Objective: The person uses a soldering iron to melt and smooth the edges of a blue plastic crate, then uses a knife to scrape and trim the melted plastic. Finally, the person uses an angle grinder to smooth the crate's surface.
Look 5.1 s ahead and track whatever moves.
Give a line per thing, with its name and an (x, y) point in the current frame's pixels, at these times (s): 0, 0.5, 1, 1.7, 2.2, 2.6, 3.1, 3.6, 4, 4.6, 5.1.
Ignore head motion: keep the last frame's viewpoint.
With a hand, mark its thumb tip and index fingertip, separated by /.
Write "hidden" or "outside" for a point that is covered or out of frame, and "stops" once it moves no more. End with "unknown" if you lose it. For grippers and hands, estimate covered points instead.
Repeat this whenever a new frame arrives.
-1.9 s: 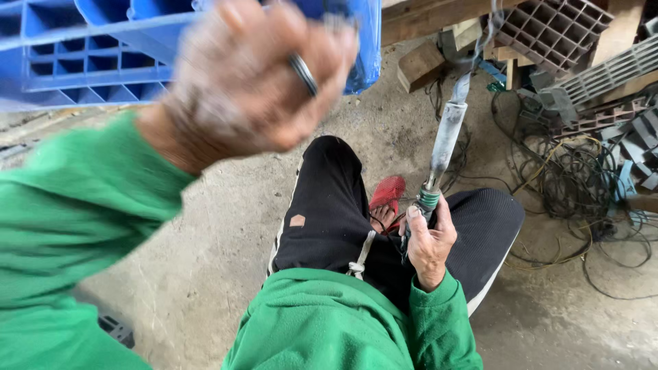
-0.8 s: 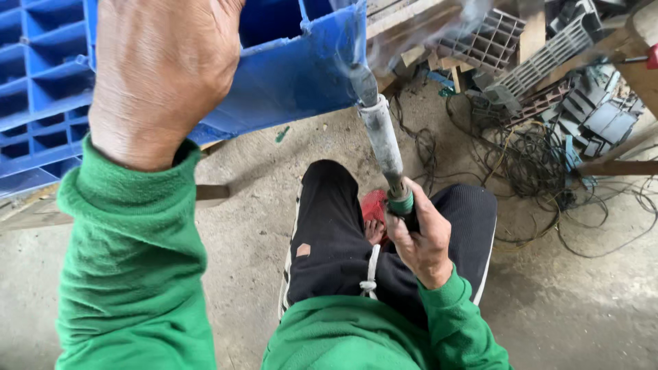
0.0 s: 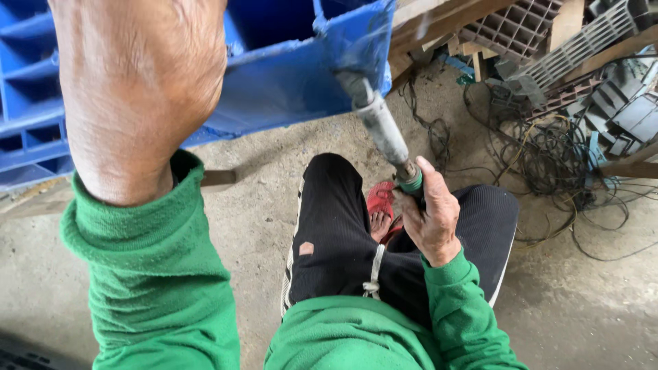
soldering iron with green handle: (399, 157) (412, 160) (403, 170) (401, 181) (400, 173) (389, 190) (387, 190) (395, 187) (399, 187) (391, 191) (403, 181)
small gray rag: hidden hidden hidden (344, 24) (346, 11) (353, 3) outside (353, 1) stops
left hand: (169, 14)/(173, 21) (161, 6)/(163, 10) (166, 5)/(163, 6) (313, 31)/(305, 26) (320, 26)/(315, 16) (332, 10)/outside (352, 4)/outside (342, 6)/outside (345, 9)/outside (343, 16)/outside (337, 10)/outside
right hand: (402, 187)/(423, 161) (413, 198)/(425, 161) (405, 211)/(413, 173) (403, 223)/(417, 184) (396, 215)/(405, 173) (393, 238)/(390, 196) (395, 241)/(390, 198) (399, 235)/(406, 190) (401, 234)/(414, 187) (395, 235)/(402, 191) (404, 228)/(416, 185)

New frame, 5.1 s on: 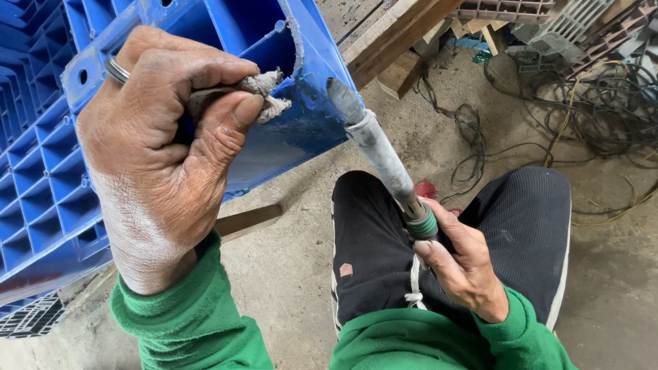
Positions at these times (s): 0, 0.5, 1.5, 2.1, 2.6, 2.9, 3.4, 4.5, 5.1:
soldering iron with green handle: (406, 195) (404, 208) (443, 202) (457, 207) (455, 192) (462, 192) (438, 206) (366, 201) (378, 200)
small gray rag: (261, 92) (261, 93) hidden hidden hidden (373, 130) hidden hidden hidden
left hand: (251, 103)/(233, 84) (251, 109)/(238, 82) (337, 127)/(335, 106) (315, 123)/(330, 96) (304, 104)/(317, 80) (362, 145)/(369, 128) (242, 76)/(243, 66) (253, 48)/(255, 74) (204, 59)/(205, 60)
right hand: (417, 243)/(420, 197) (420, 254)/(414, 209) (450, 243)/(443, 212) (460, 245)/(451, 217) (459, 234)/(453, 206) (463, 234)/(456, 206) (444, 252)/(438, 214) (369, 256)/(356, 227) (384, 251)/(374, 223)

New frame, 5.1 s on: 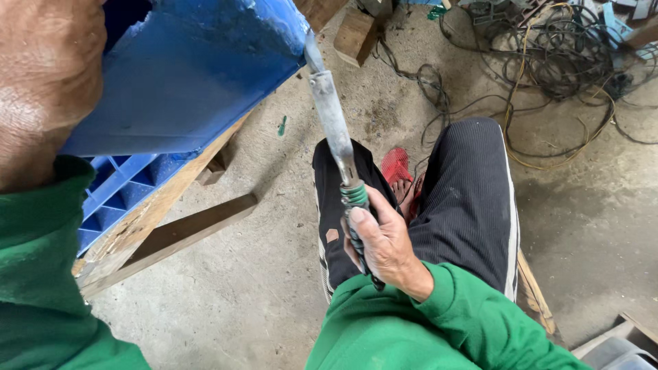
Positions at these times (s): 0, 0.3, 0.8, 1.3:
soldering iron with green handle: (345, 164) (348, 175) (330, 177) (322, 171)
left hand: (115, 20)/(119, 23) (90, 21)/(91, 32) (73, 12)/(76, 27) (69, 9)/(89, 27)
right hand: (358, 214)/(345, 190) (362, 224)/(345, 203) (342, 228)/(327, 203) (335, 226)/(318, 201)

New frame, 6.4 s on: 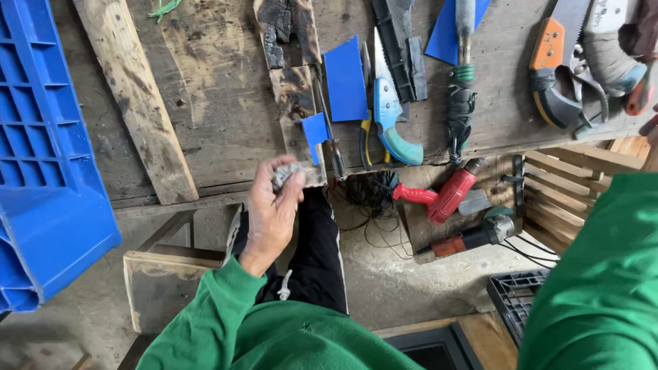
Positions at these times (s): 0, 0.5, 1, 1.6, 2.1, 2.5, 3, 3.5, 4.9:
small gray rag: (287, 175) (308, 46) hidden hidden hidden hidden hidden hidden hidden
knife with red handle: hidden (398, 158) (441, 177) (182, 268) (112, 280) (156, 299) (112, 320) (83, 317) (91, 316)
left hand: (300, 174)/(296, 159) (327, 49)/(319, 32) outside outside outside outside (33, 354)/(33, 344) (59, 327)/(77, 321) (87, 325)/(95, 316)

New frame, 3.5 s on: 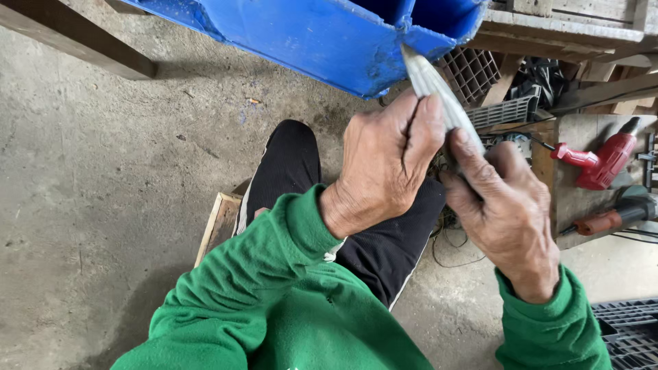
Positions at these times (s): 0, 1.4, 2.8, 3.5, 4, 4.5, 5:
knife with red handle: (450, 115) (450, 123) (491, 89) (463, 90) (440, 105) (459, 107) (475, 82)
left hand: (433, 111)/(425, 130) (428, 148)/(427, 142) (498, 101)/(488, 115) (469, 100)/(451, 138) (442, 102)/(430, 137) (457, 104)/(472, 106) (479, 109)/(478, 100)
right hand: (444, 180)/(454, 136) (440, 176)/(447, 130) (487, 135)/(501, 80) (468, 145)/(478, 80) (460, 162)/(451, 102) (460, 157)/(461, 92) (472, 151)/(489, 92)

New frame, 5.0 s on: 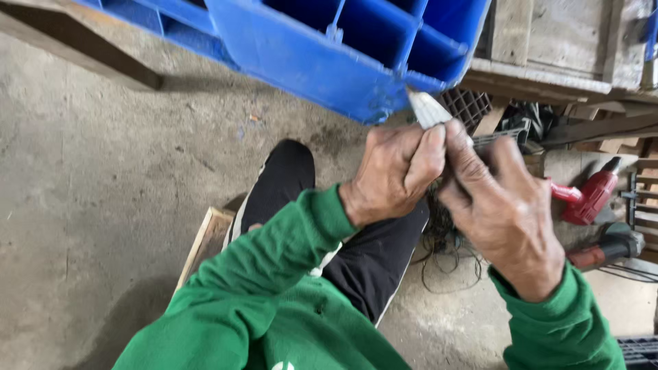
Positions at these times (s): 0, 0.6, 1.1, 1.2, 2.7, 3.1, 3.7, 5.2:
knife with red handle: (444, 125) (400, 136) (433, 126) (407, 130) (411, 149) (392, 143) (388, 149) (405, 129)
left hand: (443, 152)/(445, 143) (398, 130)/(410, 152) (415, 156)/(416, 160) (402, 124)/(406, 147) (330, 75)/(345, 45) (311, 63)/(340, 43) (335, 62)/(361, 46) (329, 51)/(342, 24)
right hand: (444, 185)/(457, 135) (413, 191)/(409, 138) (415, 166)/(422, 123) (410, 170)/(411, 124) (405, 182)/(413, 155) (392, 163)/(389, 127) (400, 169)/(397, 138) (400, 159)/(390, 120)

